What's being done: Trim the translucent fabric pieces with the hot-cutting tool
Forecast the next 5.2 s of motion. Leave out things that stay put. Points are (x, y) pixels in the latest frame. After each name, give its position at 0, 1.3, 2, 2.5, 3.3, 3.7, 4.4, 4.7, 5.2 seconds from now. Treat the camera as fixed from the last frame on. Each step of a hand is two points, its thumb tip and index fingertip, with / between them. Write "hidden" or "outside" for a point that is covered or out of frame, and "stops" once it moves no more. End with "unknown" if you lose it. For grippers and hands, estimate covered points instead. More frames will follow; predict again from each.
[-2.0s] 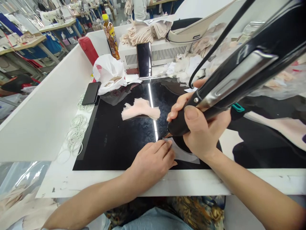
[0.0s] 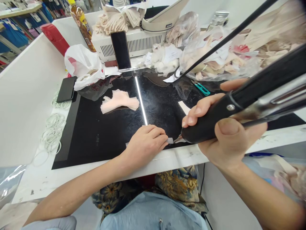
black hot-cutting tool: (249, 102) (253, 96) (254, 96) (257, 99) (159, 112) (131, 112) (143, 118) (141, 120) (134, 123)
translucent fabric piece: (169, 141) (167, 141) (167, 140) (167, 140) (145, 138) (140, 141) (139, 144) stops
left hand: (168, 142)/(166, 140) (164, 144)/(169, 141) (165, 145)/(170, 142) (163, 145)/(169, 142) (129, 154)/(128, 143) (131, 152)/(132, 150) (131, 154)/(133, 150) (129, 156)/(132, 150) (128, 161)/(133, 155)
right hand: (213, 123)/(226, 89) (209, 115)/(231, 85) (217, 117)/(235, 86) (220, 120)/(236, 82) (138, 133)/(157, 94) (104, 137)/(134, 96) (122, 138)/(138, 105) (121, 141)/(137, 105) (119, 141)/(129, 106)

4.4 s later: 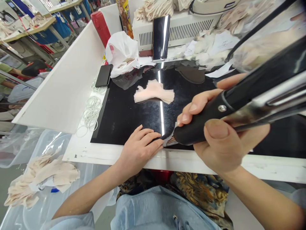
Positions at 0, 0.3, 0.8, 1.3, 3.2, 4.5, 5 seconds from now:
black hot-cutting tool: (244, 101) (243, 103) (239, 105) (236, 103) (274, 95) hidden (254, 79)
translucent fabric piece: (171, 137) (170, 138) (171, 138) (169, 140) (183, 133) (184, 127) (186, 129)
left hand: (161, 146)/(162, 142) (159, 146)/(162, 142) (156, 151)/(163, 147) (157, 152)/(164, 147) (173, 142)/(188, 126) (175, 139)/(184, 121) (178, 144)/(185, 121)
right hand: (200, 122)/(223, 88) (200, 125)/(224, 87) (203, 124)/(223, 85) (203, 127)/(216, 88) (240, 102)/(282, 62) unknown

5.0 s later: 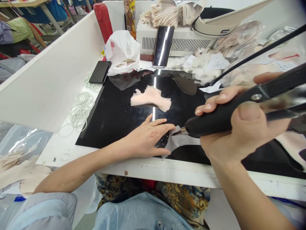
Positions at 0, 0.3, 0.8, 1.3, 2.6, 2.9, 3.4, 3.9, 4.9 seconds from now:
black hot-cutting tool: (251, 105) (249, 102) (252, 106) (255, 117) (294, 111) outside outside outside hidden
translucent fabric piece: (178, 139) (178, 138) (178, 139) (175, 139) (174, 136) (172, 136) (173, 140) stops
left hand: (169, 153)/(178, 130) (170, 155)/(177, 129) (170, 157)/(178, 129) (170, 157)/(176, 128) (158, 136)/(157, 139) (160, 126)/(163, 124) (178, 153)/(181, 133) (174, 154)/(180, 133) (174, 155)/(179, 135)
right hand: (231, 106)/(263, 81) (225, 104)/(255, 81) (224, 109)/(255, 83) (230, 122)/(254, 94) (273, 113)/outside (262, 111)/(299, 89) (247, 108)/(283, 89) (228, 106)/(260, 96) (254, 136)/(289, 107)

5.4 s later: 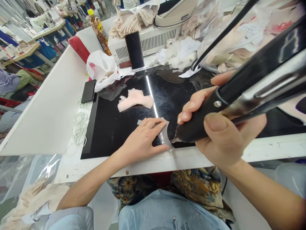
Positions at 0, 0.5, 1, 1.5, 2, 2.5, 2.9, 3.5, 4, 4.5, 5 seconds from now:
black hot-cutting tool: (246, 86) (241, 93) (232, 79) (224, 82) (208, 84) (191, 86) (198, 95) (198, 95) (202, 91) (193, 96) (191, 103)
left hand: (169, 147)/(169, 124) (168, 147)/(170, 124) (155, 142)/(161, 138) (154, 132)/(162, 128) (155, 141)/(165, 131) (157, 143)/(166, 132) (156, 143)/(165, 131) (156, 143)/(165, 131) (156, 144)/(165, 135) (157, 149)/(166, 137) (159, 151)/(166, 137)
right hand: (203, 120)/(217, 82) (198, 123)/(213, 90) (203, 92)/(228, 68) (200, 92)/(227, 66) unknown

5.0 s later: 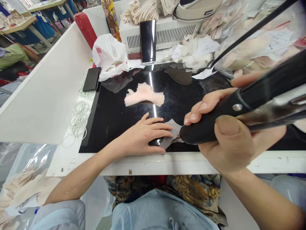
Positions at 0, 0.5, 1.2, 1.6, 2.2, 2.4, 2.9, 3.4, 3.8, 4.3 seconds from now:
black hot-cutting tool: (250, 105) (246, 113) (243, 112) (286, 87) outside outside outside outside outside (283, 28)
translucent fabric piece: (173, 130) (171, 131) (170, 130) (176, 130) (179, 129) (179, 129) (181, 129) (181, 130) (171, 131) (166, 134)
left hand: (165, 153)/(174, 138) (165, 154)/(174, 138) (166, 156)/(176, 138) (170, 157)/(175, 137) (174, 153)/(180, 138) (173, 153)/(180, 138) (173, 153)/(179, 137) (172, 152)/(179, 138) (165, 127)/(166, 120) (165, 127)/(162, 127)
right hand: (207, 120)/(239, 84) (209, 136)/(237, 89) (200, 138)/(222, 96) (263, 96)/outside (260, 96)/(295, 86) (259, 95)/(301, 77) (270, 91)/(290, 79) (279, 91)/outside (272, 89)/outside (177, 127)/(170, 114)

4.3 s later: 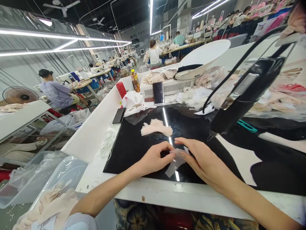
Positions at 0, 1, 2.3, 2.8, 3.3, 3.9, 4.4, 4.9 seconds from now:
translucent fabric piece: (176, 160) (156, 126) hidden hidden hidden hidden hidden hidden
translucent fabric piece: hidden hidden (240, 153) (243, 156) (240, 154) (244, 144) (301, 113) (268, 173)
left hand: (175, 154)/(172, 155) (155, 124)/(153, 125) (236, 175)/(234, 172) (237, 179)/(236, 168) (237, 180)/(234, 169) (237, 179)/(235, 169) (241, 183)/(235, 173) (225, 157)/(234, 168)
right hand: (183, 154)/(176, 142) (161, 125)/(161, 128) (250, 171)/(246, 170) (252, 170)/(246, 169) (253, 167)/(248, 169) (252, 128)/(249, 136) (301, 90)/(283, 95) outside/(288, 165)

